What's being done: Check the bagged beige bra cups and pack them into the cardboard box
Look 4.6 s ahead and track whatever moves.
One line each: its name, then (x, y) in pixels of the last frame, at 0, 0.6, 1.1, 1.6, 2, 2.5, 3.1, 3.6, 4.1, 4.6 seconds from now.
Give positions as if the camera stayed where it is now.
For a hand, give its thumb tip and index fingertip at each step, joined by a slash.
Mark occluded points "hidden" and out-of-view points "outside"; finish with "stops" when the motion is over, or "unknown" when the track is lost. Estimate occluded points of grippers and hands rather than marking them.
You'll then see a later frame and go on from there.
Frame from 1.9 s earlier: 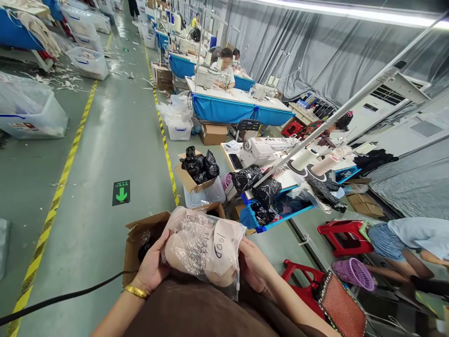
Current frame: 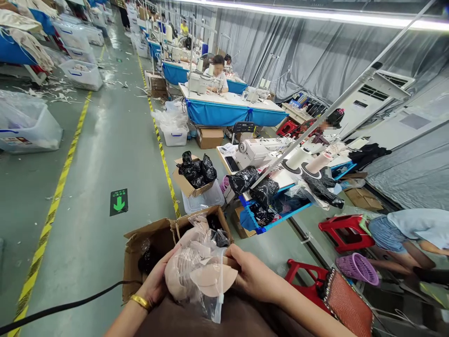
left hand: (185, 248)/(190, 245) (189, 249)/(195, 245) (187, 258)/(193, 248) (189, 250)/(186, 251) (186, 253)/(193, 247) (186, 251)/(191, 249) (186, 247)/(191, 249) (185, 252)/(193, 250) (187, 252)/(193, 248) (188, 244)/(195, 244)
right hand: (223, 272)/(228, 268) (221, 274)/(218, 277) (243, 269)/(240, 264) (242, 268)/(239, 264) (241, 269)/(239, 265) (242, 271)/(238, 263) (239, 261)/(230, 251) (249, 265)/(235, 257) (252, 266)/(241, 260) (228, 274)/(215, 272)

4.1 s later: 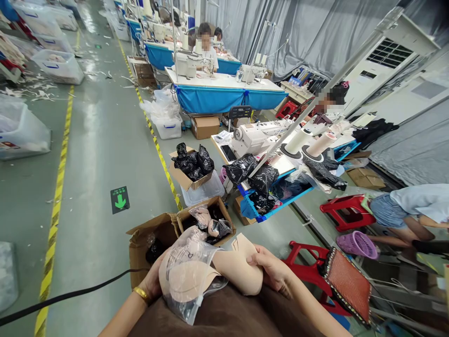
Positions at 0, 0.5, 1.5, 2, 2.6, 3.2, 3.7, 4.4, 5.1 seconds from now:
clear plastic bag of beige bra cups: (194, 271) (196, 269) (202, 256) (203, 257) (198, 252) (207, 252) (207, 245) (202, 243) (209, 245)
left hand: (183, 250)/(189, 245) (183, 242)/(192, 240) (182, 246)/(191, 244) (181, 249)/(188, 246) (179, 244)/(186, 244) (177, 238)/(192, 232) (187, 245)/(202, 240) (189, 242)/(196, 239) (178, 254)/(194, 238)
right hand: (248, 262)/(238, 255) (224, 272)/(210, 271) (227, 269)/(221, 256) (230, 258)/(220, 248) (221, 283)/(216, 247) (224, 240)/(218, 237) (229, 236)/(225, 217) (221, 233)/(220, 213) (261, 206)/(259, 210)

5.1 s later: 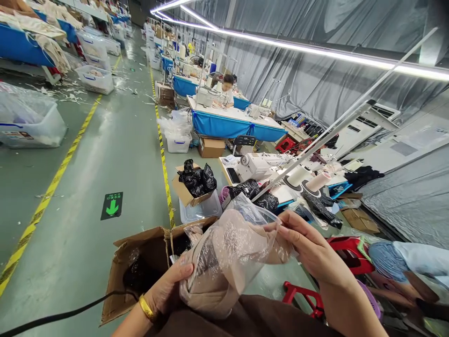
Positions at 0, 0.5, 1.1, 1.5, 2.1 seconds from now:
clear plastic bag of beige bra cups: (226, 257) (227, 276) (231, 272) (237, 244) (229, 262)
left hand: (192, 265)/(206, 251) (202, 270)/(212, 257) (201, 265)/(211, 249) (196, 246)/(194, 232) (216, 256)/(218, 263)
right hand: (277, 225)/(274, 230) (267, 239)/(270, 247) (277, 240)/(276, 248) (265, 261)/(259, 269) (250, 263)/(249, 268)

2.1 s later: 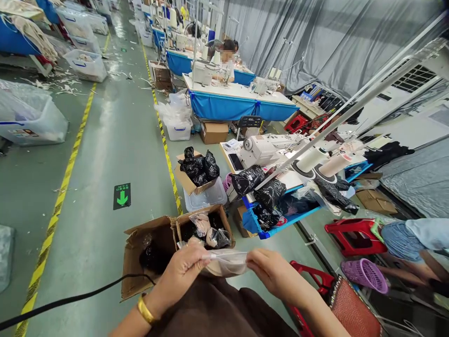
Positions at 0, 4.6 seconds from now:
clear plastic bag of beige bra cups: (224, 263) (211, 256)
left hand: (209, 258)/(212, 264) (195, 269)/(207, 261)

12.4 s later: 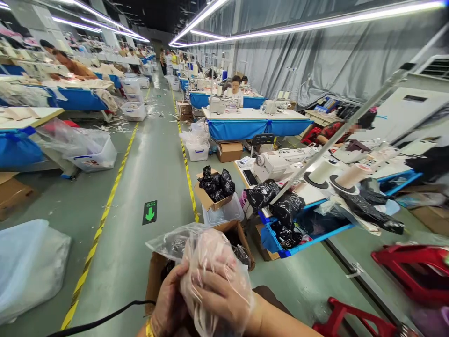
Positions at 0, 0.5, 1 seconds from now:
clear plastic bag of beige bra cups: hidden (207, 261) (214, 253)

